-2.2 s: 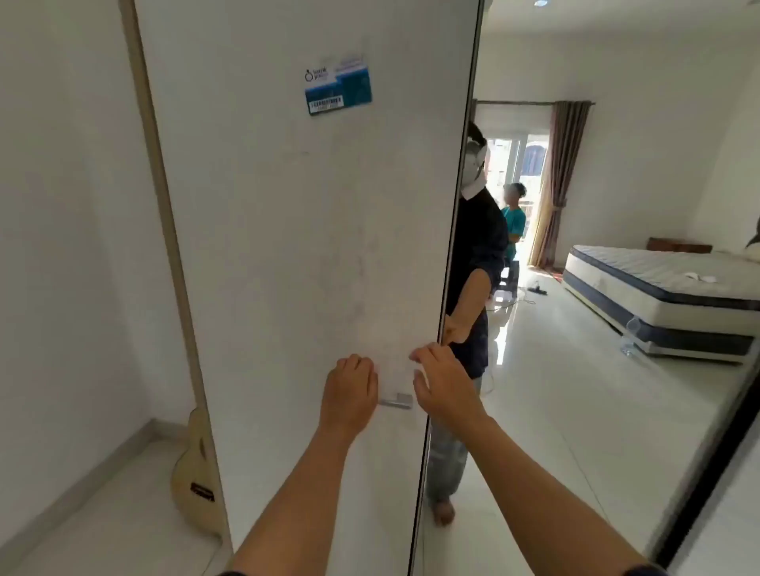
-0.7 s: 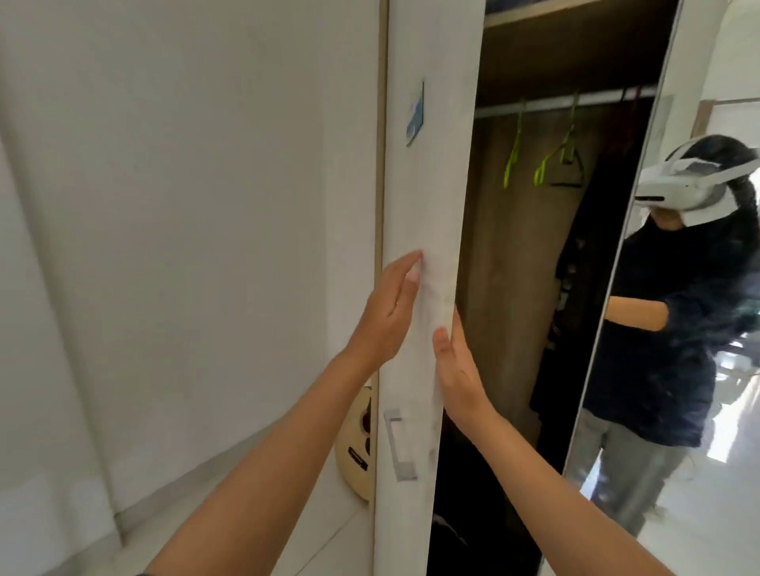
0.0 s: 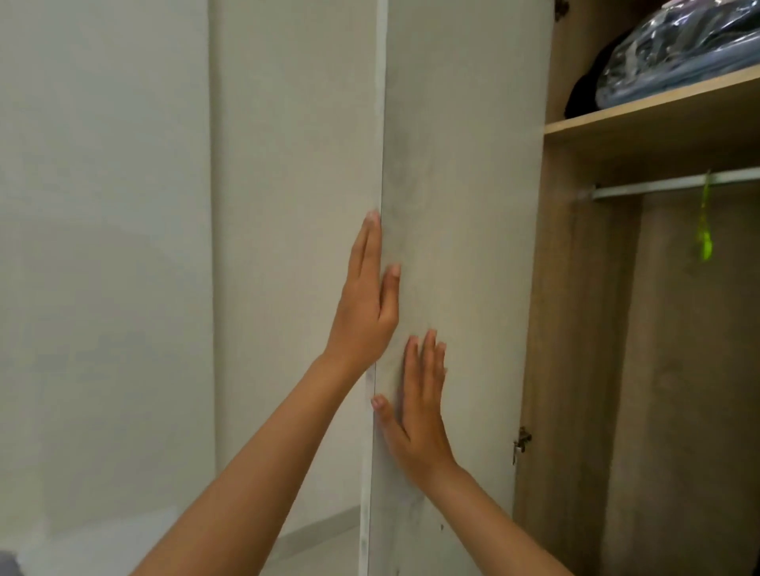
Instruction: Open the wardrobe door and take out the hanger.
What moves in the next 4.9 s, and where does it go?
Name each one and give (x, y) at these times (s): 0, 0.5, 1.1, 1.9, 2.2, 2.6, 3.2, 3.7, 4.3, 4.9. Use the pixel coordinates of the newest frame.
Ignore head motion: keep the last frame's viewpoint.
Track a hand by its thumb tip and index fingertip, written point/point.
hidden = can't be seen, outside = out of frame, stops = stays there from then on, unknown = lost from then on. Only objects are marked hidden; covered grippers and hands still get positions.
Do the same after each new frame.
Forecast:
white wardrobe door: (457, 285) (393, 265) (382, 282) (722, 300) stops
left hand: (394, 264)/(371, 216) (343, 290)/(319, 255) (362, 308)/(342, 275) outside outside outside unknown
right hand: (375, 391)/(417, 335) (365, 342)/(375, 304) (391, 339)/(394, 307) outside outside outside unknown

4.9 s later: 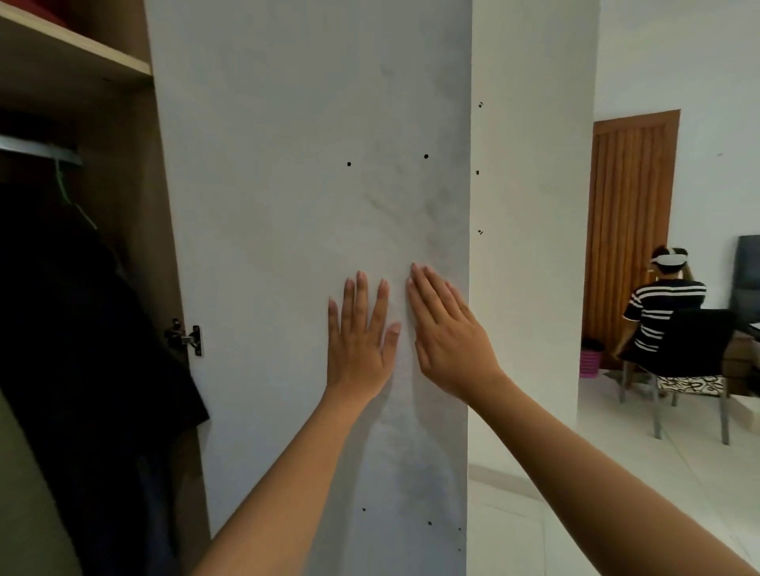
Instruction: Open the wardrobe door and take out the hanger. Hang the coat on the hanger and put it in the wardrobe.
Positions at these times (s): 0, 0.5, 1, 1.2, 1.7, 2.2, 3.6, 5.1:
mirrored wardrobe door: (327, 285) (353, 296) (208, 242) (208, 242) (208, 242) (208, 242) (208, 242) hidden
left hand: (393, 320)/(379, 279) (317, 333)/(311, 292) outside outside outside outside unknown
right hand: (418, 318)/(416, 280) (345, 304)/(336, 265) outside outside unknown

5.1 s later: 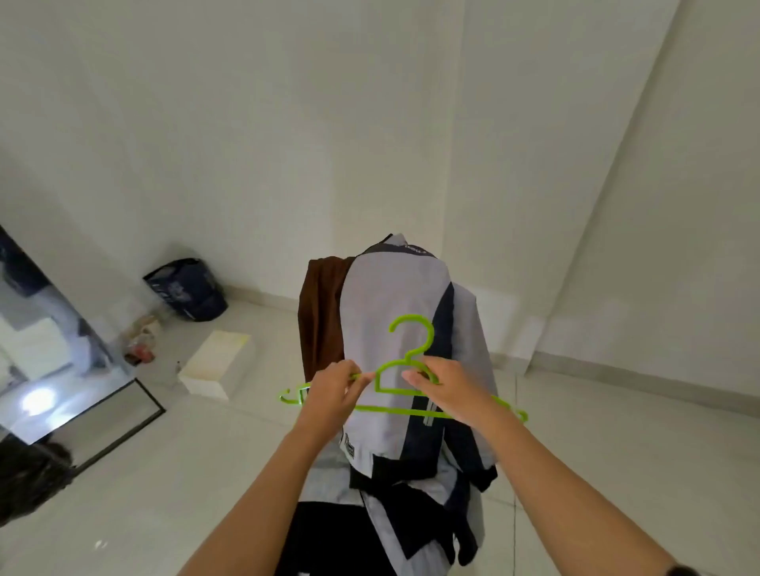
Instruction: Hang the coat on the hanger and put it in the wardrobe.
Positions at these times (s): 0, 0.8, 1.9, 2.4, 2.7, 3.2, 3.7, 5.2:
green plastic hanger: (404, 382) (451, 270) (455, 324) (686, 445) outside hidden hidden outside
gray and navy jacket: (404, 350) (399, 350) (399, 336) (493, 402) (586, 504) outside outside outside
left hand: (373, 372)/(359, 385) (369, 282)/(355, 293) (394, 283)/(391, 266) (528, 266)/(525, 287) outside outside outside outside
right hand: (406, 373)/(418, 389) (448, 252)/(446, 265) (435, 292)/(429, 284) (679, 373)/(686, 383) outside outside unknown

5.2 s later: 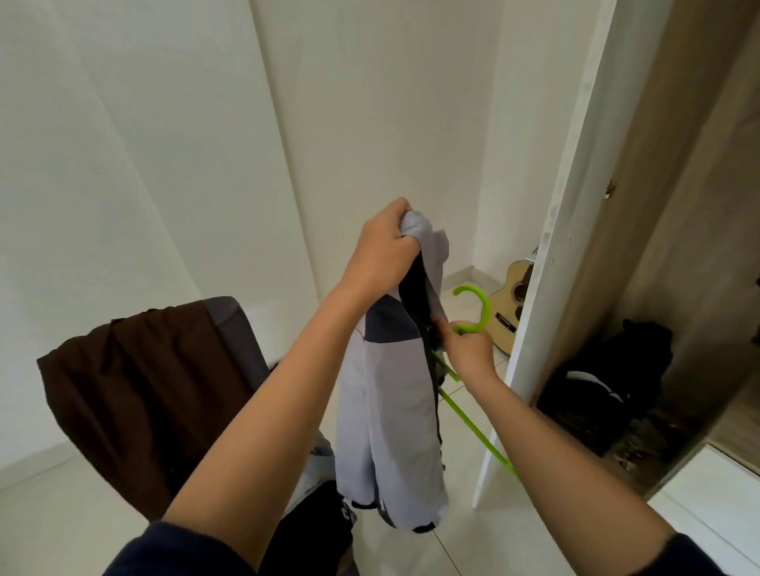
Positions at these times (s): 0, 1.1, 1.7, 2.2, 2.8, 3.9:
green plastic hanger: (451, 368) (536, 344) (507, 345) (488, 317) (490, 322) (481, 307)
gray and navy jacket: (392, 380) (466, 389) (443, 415) (434, 409) (452, 426) (459, 404)
left hand: (396, 236)/(404, 232) (482, 266)/(500, 236) (434, 297)/(453, 294) (406, 292)/(416, 287) (448, 317)/(446, 309) (423, 299)/(430, 291)
right hand: (434, 315)/(456, 345) (528, 275)/(543, 307) (501, 360)/(492, 355) (524, 307)/(524, 327) (521, 296)/(506, 315) (604, 323)/(598, 310)

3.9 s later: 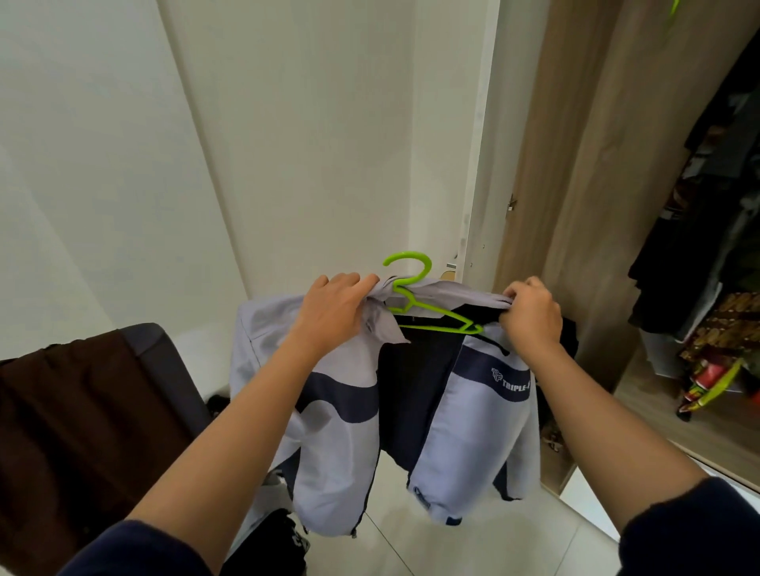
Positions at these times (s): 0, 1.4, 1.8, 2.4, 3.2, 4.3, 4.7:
green plastic hanger: (410, 306) (468, 295) (494, 271) (481, 243) (439, 231) (419, 250) (418, 255)
gray and navy jacket: (398, 398) (448, 414) (457, 384) (459, 368) (447, 359) (420, 374) (383, 379)
left hand: (357, 302)/(363, 295) (406, 283)/(410, 297) (441, 259)/(428, 268) (450, 216)/(439, 233) (409, 208)/(400, 229) (389, 229)/(387, 243) (393, 228)/(386, 239)
right hand: (512, 311)/(507, 300) (488, 274)/(492, 264) (509, 244)/(513, 234) (504, 222)/(513, 198) (609, 226)/(605, 208) (538, 236)/(525, 229) (454, 249)/(460, 263)

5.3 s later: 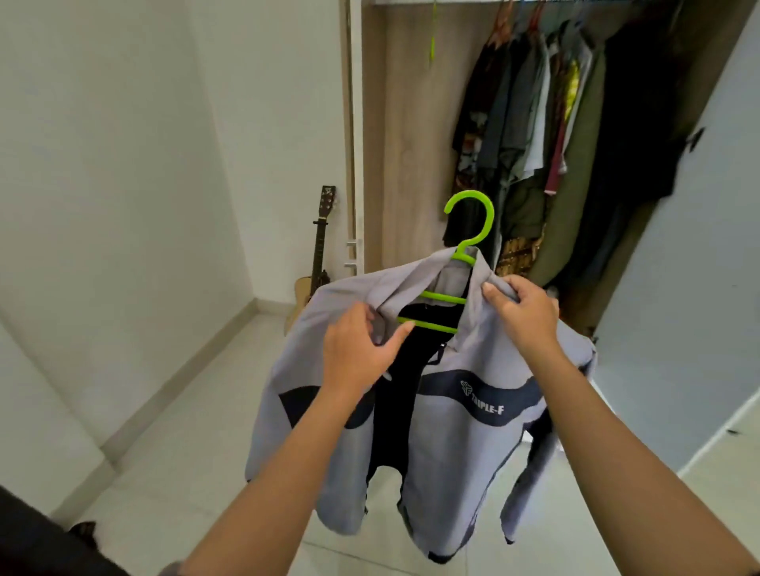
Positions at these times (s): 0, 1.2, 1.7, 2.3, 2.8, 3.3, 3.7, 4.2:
green plastic hanger: (449, 289) (604, 239) (623, 233) (615, 231) (602, 224) (581, 216) (557, 189) (535, 137)
gray and navy jacket: (410, 398) (549, 342) (568, 313) (581, 319) (567, 317) (552, 314) (543, 296) (530, 285)
left hand: (411, 323)/(373, 331) (473, 243)/(473, 255) (500, 185)/(497, 199) (556, 210)/(557, 215) (578, 199)/(574, 202) (536, 248)/(524, 234) (639, 306)/(567, 259) (584, 249)/(531, 217)
right hand: (487, 281)/(492, 298) (649, 240)/(646, 259) (658, 241)/(663, 260) (651, 234)/(650, 252) (637, 223)/(633, 244) (625, 216)/(622, 240) (574, 219)/(576, 219) (538, 168)/(525, 179)

